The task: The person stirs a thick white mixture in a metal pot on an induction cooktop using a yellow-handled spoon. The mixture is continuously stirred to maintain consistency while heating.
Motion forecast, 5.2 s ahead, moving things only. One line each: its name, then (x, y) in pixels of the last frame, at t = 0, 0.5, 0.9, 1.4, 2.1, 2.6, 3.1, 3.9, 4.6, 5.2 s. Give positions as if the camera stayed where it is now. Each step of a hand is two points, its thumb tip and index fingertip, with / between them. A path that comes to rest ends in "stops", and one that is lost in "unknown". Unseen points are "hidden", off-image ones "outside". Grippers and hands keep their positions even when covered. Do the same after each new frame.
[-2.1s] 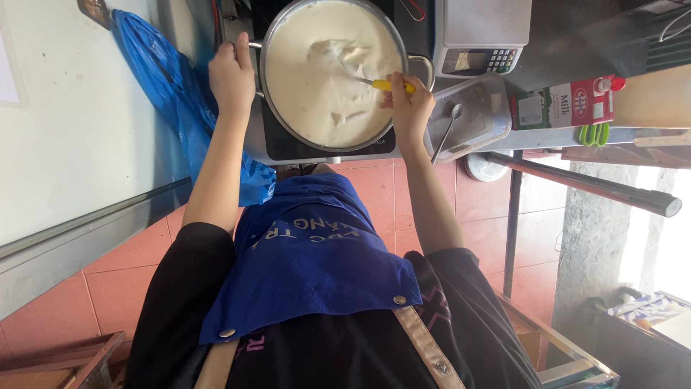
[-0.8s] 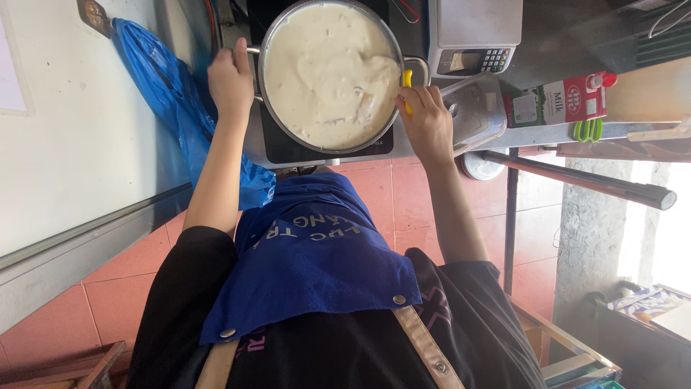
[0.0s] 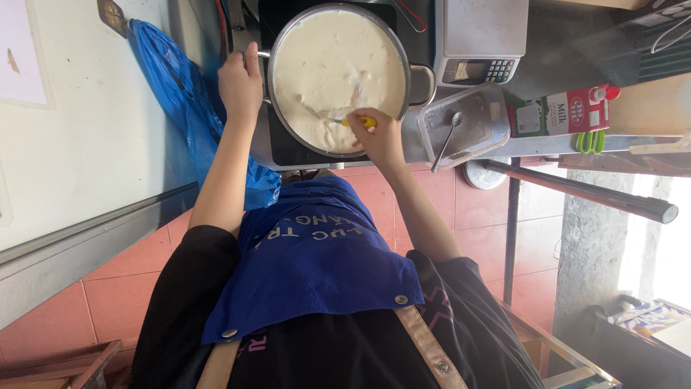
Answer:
yellow-handled metal spoon: (344, 121) (367, 89) (345, 89) (355, 78) (349, 75) (354, 60) (358, 73) (390, 75) (377, 138) (390, 128)
right hand: (350, 118)/(350, 114) (364, 82)/(369, 83) (352, 83)/(353, 83) (353, 75)/(353, 74) (359, 72)/(361, 69) (364, 62)/(366, 59) (358, 68)/(359, 66) (393, 97)/(399, 83) (386, 135)/(388, 133) (391, 142)/(394, 136)

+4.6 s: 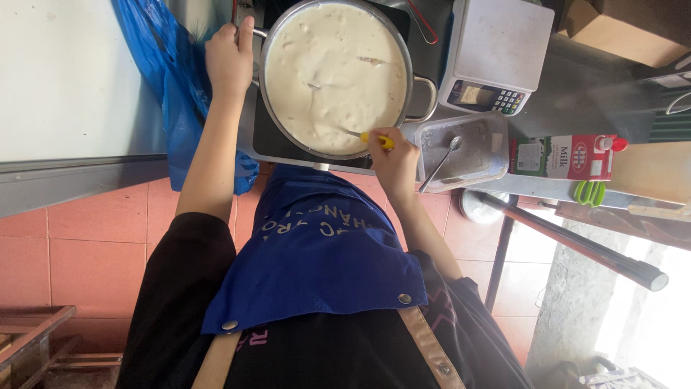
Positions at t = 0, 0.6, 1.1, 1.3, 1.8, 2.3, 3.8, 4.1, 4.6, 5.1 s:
yellow-handled metal spoon: (363, 136) (377, 127) (342, 128) (352, 125) (401, 124) (409, 109) (354, 54) (345, 60) (356, 55) (351, 77)
right hand: (372, 134)/(375, 133) (376, 142)/(380, 136) (361, 119)/(357, 123) (368, 123)/(367, 123) (400, 116)/(404, 119) (413, 94)/(415, 93) (363, 52)/(365, 51) (355, 56)/(358, 54) (361, 51)/(363, 48) (350, 66)/(353, 62)

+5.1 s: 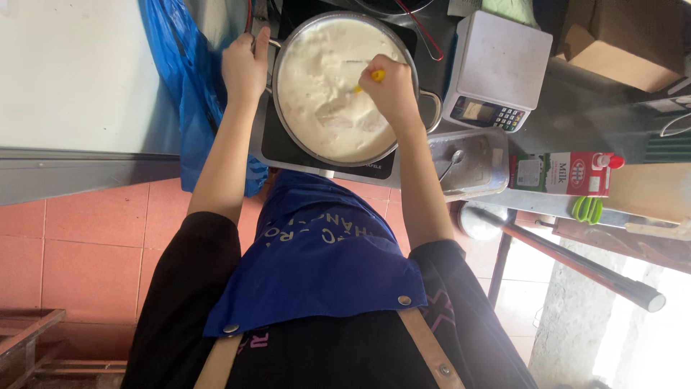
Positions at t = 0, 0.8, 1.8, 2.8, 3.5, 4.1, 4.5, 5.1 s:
yellow-handled metal spoon: (357, 88) (364, 106) (372, 136) (364, 112) (365, 112) (382, 111) (370, 112) (372, 91)
right hand: (357, 78)/(360, 74) (378, 99)/(379, 101) (392, 131)/(390, 130) (356, 139)/(363, 122) (357, 146)/(361, 127) (376, 125)/(382, 115) (378, 100)/(377, 102) (370, 84)/(370, 82)

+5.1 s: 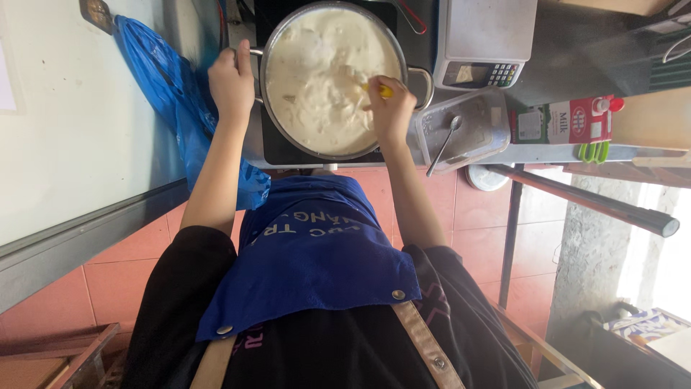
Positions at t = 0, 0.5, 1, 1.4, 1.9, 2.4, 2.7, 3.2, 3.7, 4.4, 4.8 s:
yellow-handled metal spoon: (374, 88) (383, 76) (361, 71) (340, 66) (349, 66) (357, 75) (353, 78) (364, 88) (361, 101) (386, 105) (393, 101)
left hand: (246, 44)/(242, 69) (245, 41)/(242, 68) (246, 41)/(242, 67) (246, 42)/(242, 70) (245, 40)/(242, 67) (246, 41)/(244, 69) (245, 41)/(243, 68) (245, 37)/(241, 60) (324, 169)/(332, 176) (328, 163)/(333, 163) (328, 191)/(333, 197)
right hand: (371, 81)/(370, 78) (380, 66)/(381, 65) (364, 57)/(362, 55) (349, 60)/(349, 56) (353, 67)/(352, 63) (355, 62)/(356, 59) (350, 65)/(352, 64) (367, 77)/(367, 76) (372, 91)/(370, 90) (393, 98)/(394, 97) (402, 88)/(402, 90)

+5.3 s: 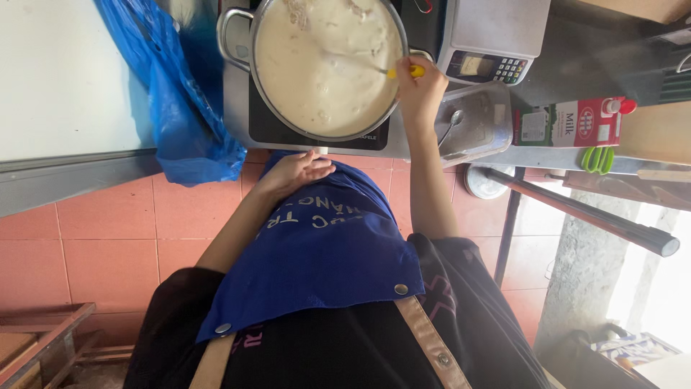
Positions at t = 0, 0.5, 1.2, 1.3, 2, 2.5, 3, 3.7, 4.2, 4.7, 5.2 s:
yellow-handled metal spoon: (391, 73) (392, 68) (382, 42) (385, 59) (373, 45) (379, 42) (355, 46) (354, 20) (354, 28) (352, 36) (340, 48)
left hand: (311, 149)/(324, 154) (315, 154)/(327, 160) (223, 7)/outside (241, 27)/(211, 30) (317, 151)/(324, 150) (317, 148)/(328, 154) outside outside/(230, 15) stops
right hand: (399, 58)/(400, 59) (397, 52)/(397, 51) (394, 36)/(397, 32) (392, 42)/(395, 39) (386, 36)/(384, 34) (387, 33)/(386, 33) (363, 32)/(361, 30) (361, 15)/(360, 12) (355, 13)/(355, 14) (348, 21)/(348, 21) (345, 34)/(344, 33)

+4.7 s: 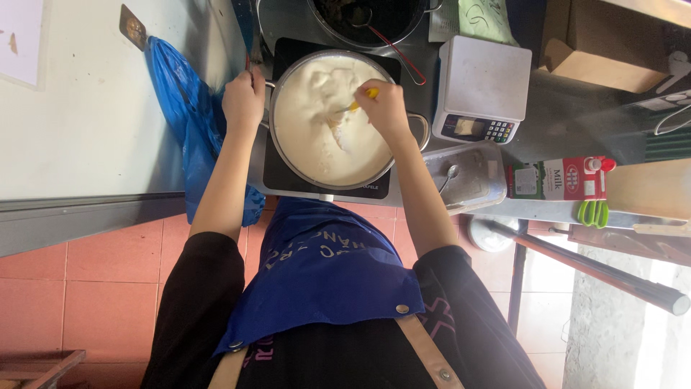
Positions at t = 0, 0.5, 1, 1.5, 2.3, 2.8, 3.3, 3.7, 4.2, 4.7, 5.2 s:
yellow-handled metal spoon: (354, 105) (344, 114) (342, 116) (380, 144) (396, 138) (361, 126) (362, 130) (364, 153) (367, 166) (366, 142) (363, 159)
right hand: (351, 94)/(351, 94) (348, 104)/(347, 103) (345, 112)/(342, 108) (381, 158)/(384, 146) (400, 149)/(403, 140) (359, 153)/(361, 136) (375, 134)/(373, 130) (359, 181)/(364, 162) (375, 169)/(377, 164) (362, 173)/(367, 154) (376, 158)/(378, 156)

